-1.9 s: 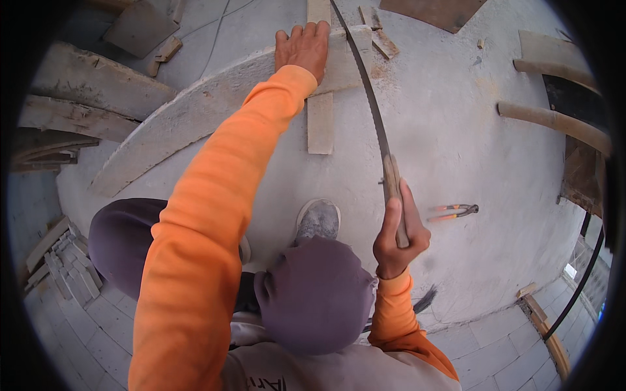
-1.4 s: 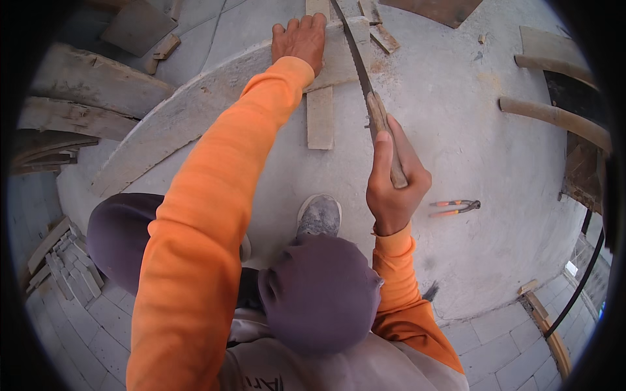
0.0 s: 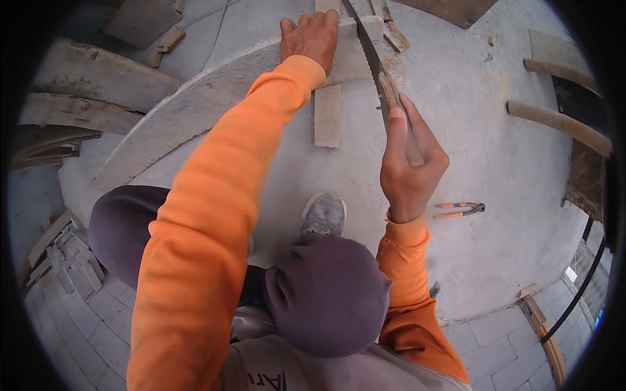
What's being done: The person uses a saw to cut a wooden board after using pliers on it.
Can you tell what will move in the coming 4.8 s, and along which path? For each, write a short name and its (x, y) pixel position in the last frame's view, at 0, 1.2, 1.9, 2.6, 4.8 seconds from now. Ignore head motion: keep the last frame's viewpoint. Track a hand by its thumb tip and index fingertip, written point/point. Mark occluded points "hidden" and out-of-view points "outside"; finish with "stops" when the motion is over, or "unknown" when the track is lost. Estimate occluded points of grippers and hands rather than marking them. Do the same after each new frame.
hand saw with wooden handle: (379, 73) (391, 132) (383, 135) (378, 77) (597, 151)
right hand: (396, 129)/(405, 109) (410, 187)/(416, 165) (403, 203)/(412, 182) (398, 145)/(406, 128) (591, 297)/(583, 264)

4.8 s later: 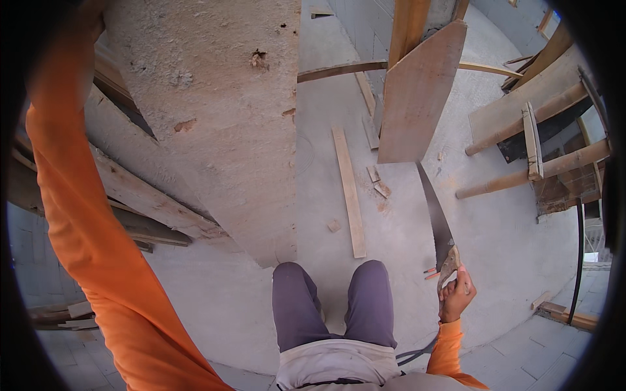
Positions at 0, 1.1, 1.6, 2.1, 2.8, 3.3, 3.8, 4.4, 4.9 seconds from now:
hand saw with wooden handle: (440, 227) hidden hidden hidden hidden (117, 6) (116, 4) outside outside
wide cement-stained wooden board: (230, 117) (148, 6) outside outside (130, 5) (126, 1) outside outside outside

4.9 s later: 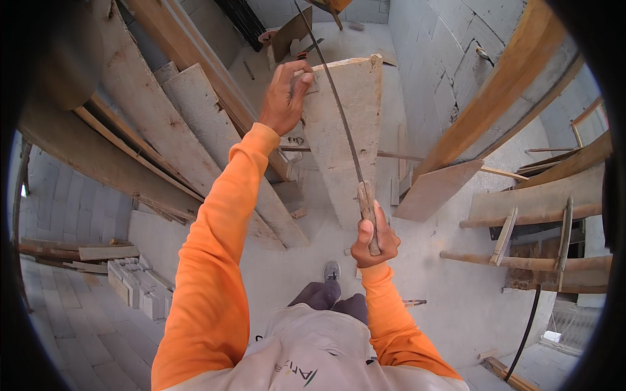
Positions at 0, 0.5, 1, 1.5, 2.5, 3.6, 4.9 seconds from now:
hand saw with wooden handle: (347, 130) (345, 123) (344, 131) (337, 122) (338, 127) (351, 123) (341, 134)
wide cement-stained wooden board: (344, 140) (346, 132) (347, 140) (342, 136) (346, 135) (347, 149) (344, 168)
left hand: (307, 76)/(307, 70) (313, 68)/(313, 63) (315, 75)/(316, 71) (314, 69)/(313, 62) (320, 68)/(320, 60) (327, 74)/(322, 67) (341, 118)/(334, 87)
right hand: (364, 220)/(375, 202) (356, 202)/(366, 185) (355, 201)/(364, 185) (348, 187)/(357, 173) (348, 197)/(357, 182) (364, 184)/(373, 166) (346, 202)/(362, 182)

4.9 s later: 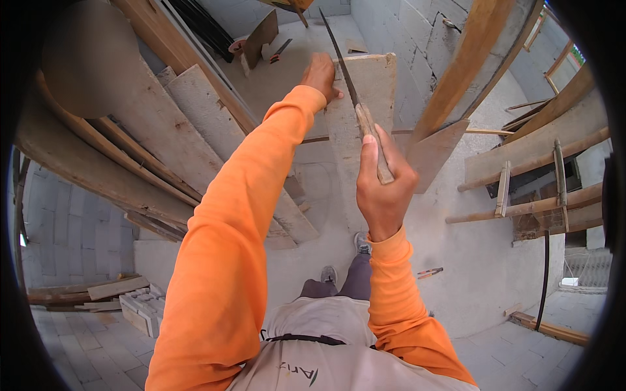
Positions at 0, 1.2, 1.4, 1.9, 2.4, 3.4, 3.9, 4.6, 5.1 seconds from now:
hand saw with wooden handle: (354, 96) (337, 93) (342, 149) (362, 162) (366, 150) (361, 105) (364, 102) (373, 173) (369, 180)
wide cement-stained wooden board: (350, 140) (346, 141) (341, 137) (352, 140) (355, 141) stops
left hand: (340, 95)/(329, 68) (321, 101)/(308, 71) (313, 101)/(298, 72) (325, 97)/(313, 67) (328, 100)/(315, 69) (338, 98)/(327, 68) (336, 99)/(323, 67) (334, 100)/(321, 69) (331, 101)/(317, 70)
right hand: (370, 152)/(380, 134) (359, 145)/(367, 127) (361, 207)/(370, 187) (382, 228)/(389, 209) (387, 208)/(394, 190) (385, 160)/(391, 142) (385, 149)/(392, 132) (391, 234)/(398, 215) (388, 239)/(394, 219)

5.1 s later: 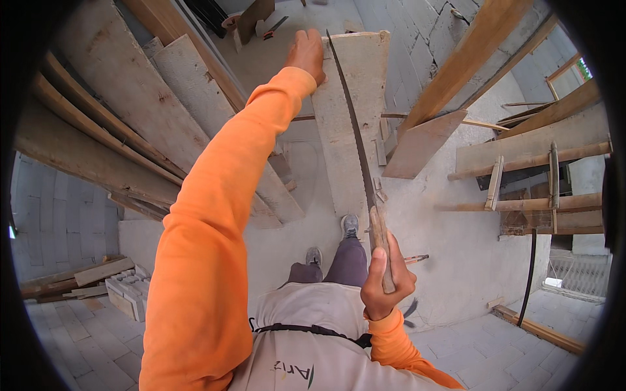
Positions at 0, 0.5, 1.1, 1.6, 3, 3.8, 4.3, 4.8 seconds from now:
hand saw with wooden handle: (363, 161) (364, 148) (356, 79) (361, 67) (358, 86) (385, 110) (358, 118) (313, 104)
wide cement-stained wooden board: (348, 125) (348, 126) (349, 132) (352, 129) (350, 136) (365, 140) (336, 141) (319, 146)
left hand: (323, 78)/(311, 45) (325, 78)/(314, 45) (327, 78)/(317, 44) (336, 80)/(327, 47) (326, 83)/(314, 49) (351, 91)/(343, 57) (317, 79)/(311, 51) (300, 91)/(291, 64)
right hand: (381, 226)/(388, 205) (383, 212)/(392, 192) (379, 140)/(387, 120) (376, 118)/(382, 104) (373, 146)/(378, 128) (403, 169)/(406, 154) (389, 152)/(393, 137) (337, 142)/(346, 128)

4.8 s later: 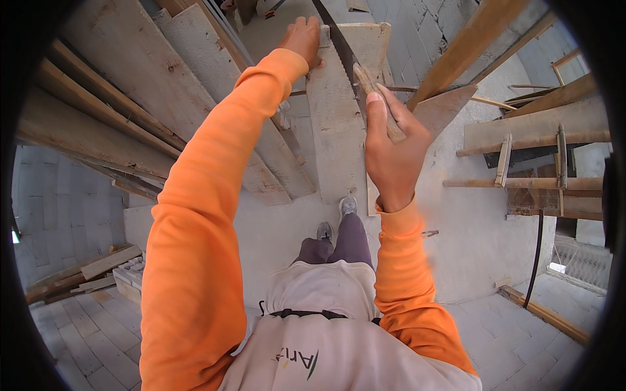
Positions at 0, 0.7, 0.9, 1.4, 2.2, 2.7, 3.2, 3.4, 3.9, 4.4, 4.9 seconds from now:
hand saw with wooden handle: (349, 62) (330, 93) (331, 59) (317, 50) (330, 71) (333, 86) (345, 160) (352, 109) (352, 155) (351, 155) (332, 120)
wide cement-stained wooden board: (342, 112) (329, 97) (330, 100) (324, 100) (331, 109) (336, 118) (330, 122) (339, 127) (325, 123) (324, 122) (331, 128)
left hand: (323, 57)/(314, 30) (305, 50)/(298, 23) (303, 49)/(298, 22) (298, 51)/(290, 26) (304, 58)/(298, 30) (304, 61)/(296, 34) (306, 66)/(296, 41) (314, 71)/(304, 41) (293, 71)/(282, 41) (297, 67)/(294, 44) (310, 69)/(302, 48)
right hand: (376, 99)/(381, 88) (347, 140)/(354, 126) (345, 96)/(351, 87) (334, 92)/(341, 82) (354, 112)/(360, 101) (358, 136)/(364, 124) (369, 210)/(375, 192) (380, 154)/(383, 145) (389, 212)/(393, 193) (376, 235)/(387, 213) (355, 187)/(366, 168)

